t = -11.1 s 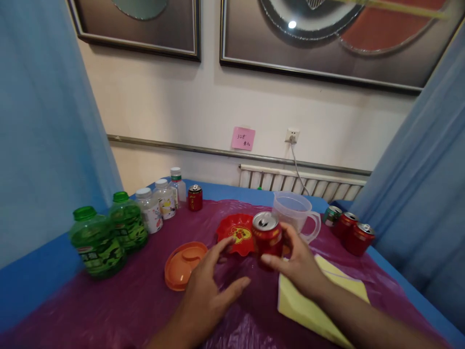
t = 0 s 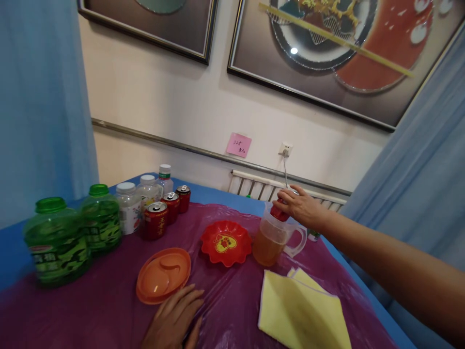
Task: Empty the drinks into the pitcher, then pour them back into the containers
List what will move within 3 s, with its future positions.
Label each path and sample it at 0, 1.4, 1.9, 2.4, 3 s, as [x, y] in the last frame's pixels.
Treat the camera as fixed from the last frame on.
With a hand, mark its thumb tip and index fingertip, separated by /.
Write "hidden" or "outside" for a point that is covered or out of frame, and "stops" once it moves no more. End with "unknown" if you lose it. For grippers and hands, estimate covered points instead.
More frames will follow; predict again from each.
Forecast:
red drink can: [283, 207] [286, 205] [289, 207] [299, 205] [228, 290]
right hand: [285, 206]/[275, 203] [291, 206]/[279, 200] [297, 207]/[284, 201] [301, 210]/[301, 196] [223, 314]/[233, 269]

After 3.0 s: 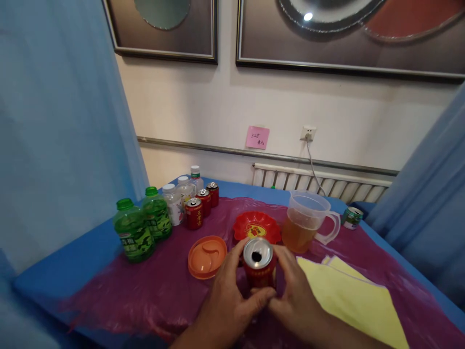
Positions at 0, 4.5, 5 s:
red drink can: [259, 266] [181, 224] [181, 224]
teal drink can: [352, 218] [314, 182] [306, 191]
right hand: [257, 284]/[262, 248] [321, 184]/[306, 181] [309, 191]/[297, 189]

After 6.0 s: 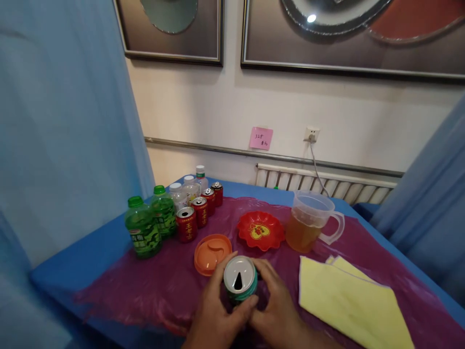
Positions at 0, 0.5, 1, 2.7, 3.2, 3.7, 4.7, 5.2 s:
teal drink can: [240, 281] [174, 242] [174, 237] stops
orange pitcher lid: [213, 254] [213, 254] [218, 260] [307, 193] [309, 195] stops
left hand: [252, 300]/[237, 258] [185, 239]/[168, 228] [204, 276]/[208, 264] unknown
right hand: [238, 309]/[239, 266] [226, 279]/[216, 264] [228, 274]/[228, 274] [300, 201]/[302, 189] unknown

